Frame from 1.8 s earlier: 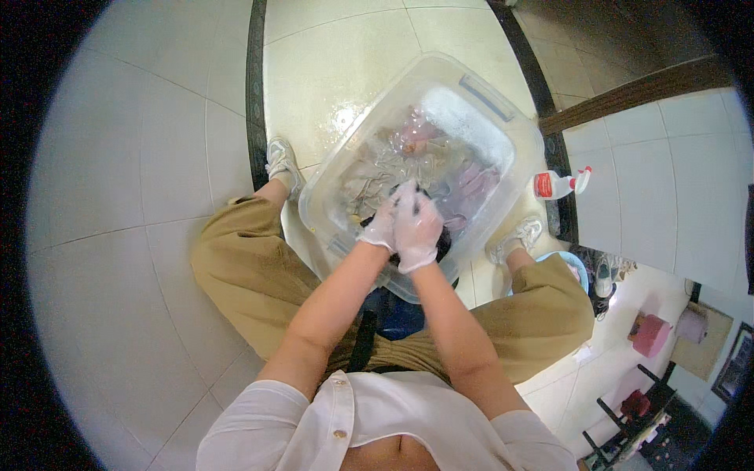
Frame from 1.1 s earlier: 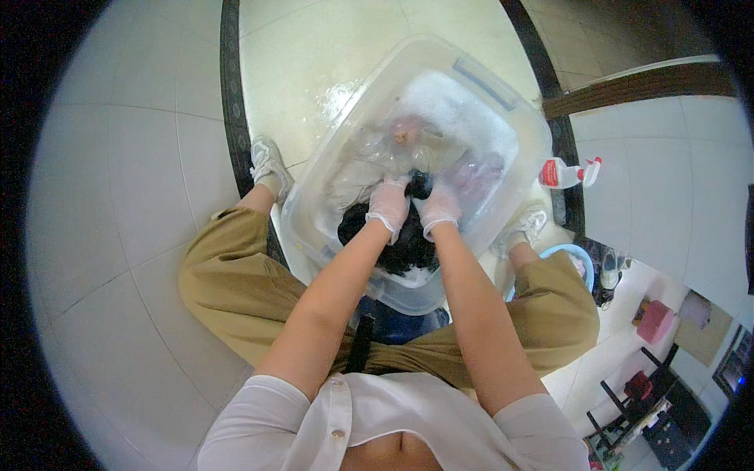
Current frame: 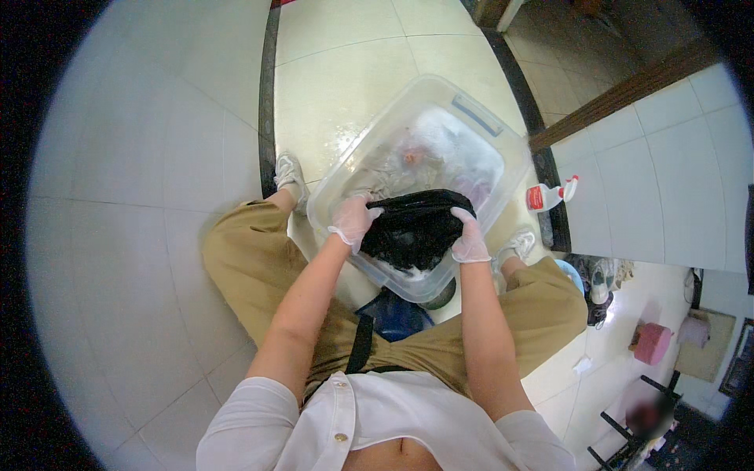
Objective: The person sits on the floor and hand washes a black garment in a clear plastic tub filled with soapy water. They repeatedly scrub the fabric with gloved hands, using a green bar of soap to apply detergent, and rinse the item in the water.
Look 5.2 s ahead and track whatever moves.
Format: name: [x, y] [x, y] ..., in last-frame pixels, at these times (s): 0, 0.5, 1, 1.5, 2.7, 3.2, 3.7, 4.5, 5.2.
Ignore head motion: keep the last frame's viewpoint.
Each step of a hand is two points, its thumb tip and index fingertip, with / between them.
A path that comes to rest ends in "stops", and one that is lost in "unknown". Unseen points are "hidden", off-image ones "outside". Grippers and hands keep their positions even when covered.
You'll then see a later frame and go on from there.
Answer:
left hand: [381, 211]/[368, 203] [371, 214]/[365, 204] [374, 219]/[367, 207] [375, 219]/[368, 211] [377, 222]/[371, 212] [376, 223]/[371, 211] [378, 226]/[369, 217] [376, 210]/[369, 205] [378, 214]/[368, 206]

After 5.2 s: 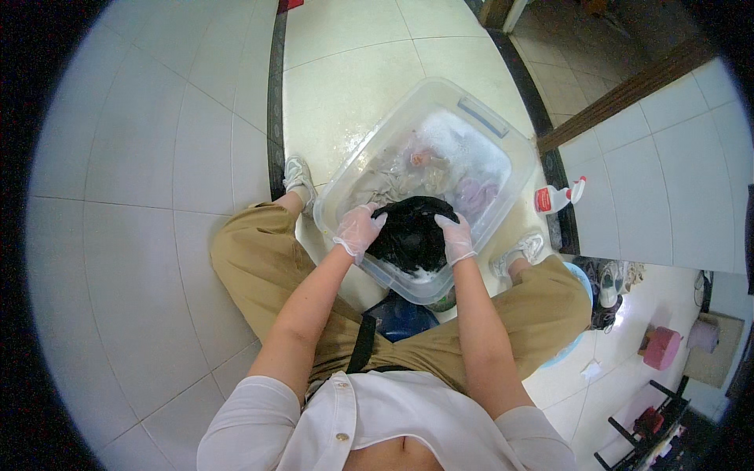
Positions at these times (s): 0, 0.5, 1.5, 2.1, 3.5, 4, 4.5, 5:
black garment: [411, 233] [422, 221] [409, 251] [411, 249] [426, 234] [415, 240] [424, 218] [426, 230]
left hand: [385, 215]/[376, 208] [404, 195]/[402, 179] [416, 190]/[428, 196] [407, 223]/[413, 202] [406, 233]/[405, 216] [422, 223]/[431, 226] [409, 207]/[406, 195] [409, 209]/[410, 202]
right hand: [436, 215]/[443, 212] [453, 202]/[470, 175] [422, 184]/[422, 190] [422, 221]/[434, 208] [449, 213]/[450, 196] [417, 218]/[419, 214] [450, 208]/[459, 200] [452, 210]/[450, 202]

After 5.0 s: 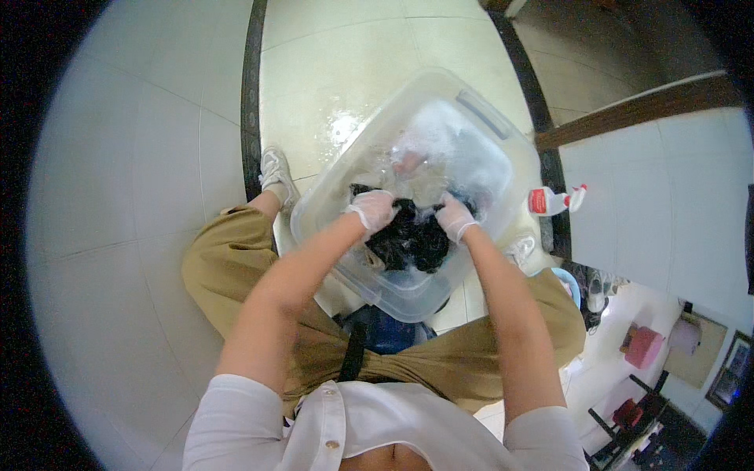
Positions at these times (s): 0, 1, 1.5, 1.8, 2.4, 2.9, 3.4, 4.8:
black garment: [412, 233] [417, 199] [409, 197] [412, 186] [416, 186] [398, 180] [392, 179] [410, 195]
green bar of soap: [422, 296] [422, 296] [422, 296] [422, 296] [422, 296] [422, 296] [422, 296] [424, 280]
left hand: [395, 211]/[395, 202] [387, 189]/[371, 185] [354, 181]/[363, 180] [374, 188]/[380, 191] [335, 156]/[358, 161] [357, 194]/[348, 185] [339, 195]/[341, 192] [353, 193]/[364, 187]
right hand: [441, 212]/[439, 202] [448, 209]/[460, 198] [448, 200]/[450, 191] [460, 188]/[453, 182] [506, 176]/[494, 170] [525, 187]/[522, 182] [402, 297]/[408, 298] [396, 306]/[396, 300]

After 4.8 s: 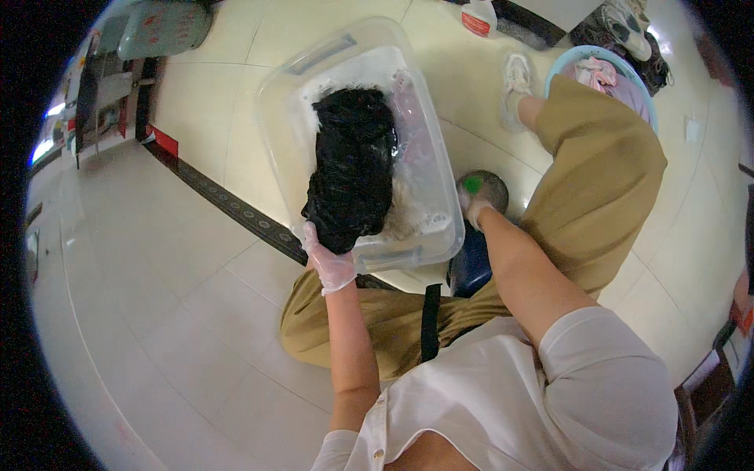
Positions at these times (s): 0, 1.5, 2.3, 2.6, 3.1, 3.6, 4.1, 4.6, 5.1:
black garment: [351, 167] [331, 177] [318, 206] [312, 213] [297, 238] [286, 232] [288, 237] [291, 237] [290, 226]
green bar of soap: [472, 185] hidden hidden [317, 225] [350, 161] [342, 180] [334, 172] [308, 190] [307, 237]
left hand: [310, 222]/[321, 203] [296, 248]/[302, 227] [271, 271]/[290, 251] [270, 274]/[286, 252] [249, 290]/[267, 263] [244, 283]/[263, 250] [249, 289]/[267, 259] [246, 301]/[256, 273] [246, 303]/[264, 269]
right hand: [481, 224]/[478, 217] [307, 244]/[292, 236] [299, 247]/[305, 236] [317, 232]/[322, 227] [349, 158]/[357, 161] [340, 185]/[342, 181] [333, 178]/[338, 175] [307, 195]/[314, 196] [300, 238]/[298, 233]

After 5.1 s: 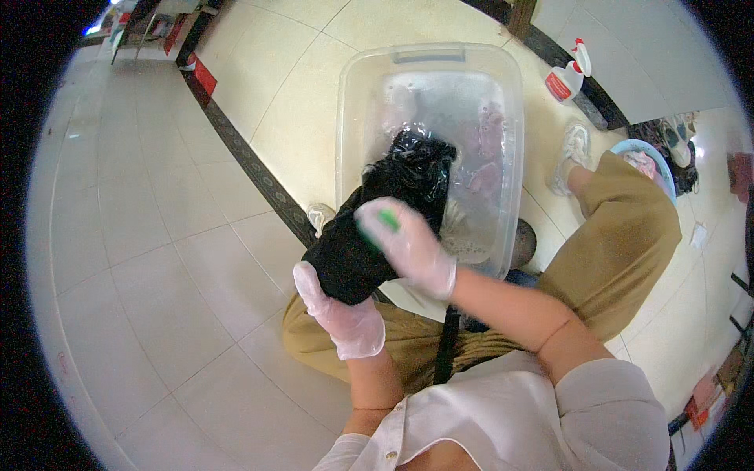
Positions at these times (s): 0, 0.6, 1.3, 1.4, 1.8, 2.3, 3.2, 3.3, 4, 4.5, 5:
black garment: [383, 206] [396, 209] [410, 230] [411, 232] [407, 230] [402, 230] [410, 213] [397, 222] [412, 197] [423, 222] [412, 187]
green bar of soap: [384, 224] [539, 201] [517, 270] stops
left hand: [295, 272]/[325, 240] [341, 248]/[345, 228] [398, 274]/[395, 238] [399, 278]/[396, 238] [385, 282]/[389, 249] [375, 284]/[376, 255] [358, 235]/[341, 256] [357, 234]/[324, 251] [390, 184]/[405, 164] [392, 200]/[411, 182] [393, 219]/[384, 207]
right hand: [368, 222]/[364, 215] [523, 194]/[519, 192] [473, 194]/[475, 177] [457, 201]/[457, 186] [439, 208]/[427, 184] [433, 213]/[423, 181] [463, 149]/[455, 132] [452, 160]/[443, 142] [401, 234]/[400, 219] [409, 170]/[414, 168] [445, 145]/[435, 126]

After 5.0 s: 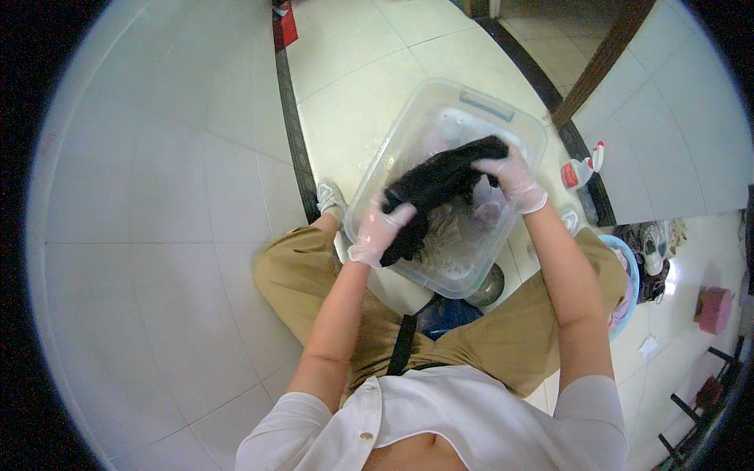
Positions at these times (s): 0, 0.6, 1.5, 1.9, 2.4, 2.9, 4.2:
black garment: [434, 186] [436, 207] [437, 202] [443, 203] [418, 179] [429, 221] [426, 216]
left hand: [407, 204]/[400, 196] [413, 189]/[433, 186] [424, 228]/[415, 207] [409, 186]/[430, 180] [384, 157]/[382, 156] [396, 220]/[382, 219] [372, 210]/[391, 212]
right hand: [473, 164]/[470, 150] [408, 226]/[427, 226] [447, 182]/[439, 167] [414, 217]/[412, 206] [459, 136]/[458, 148] [466, 211]/[477, 214] [475, 179]/[475, 183]

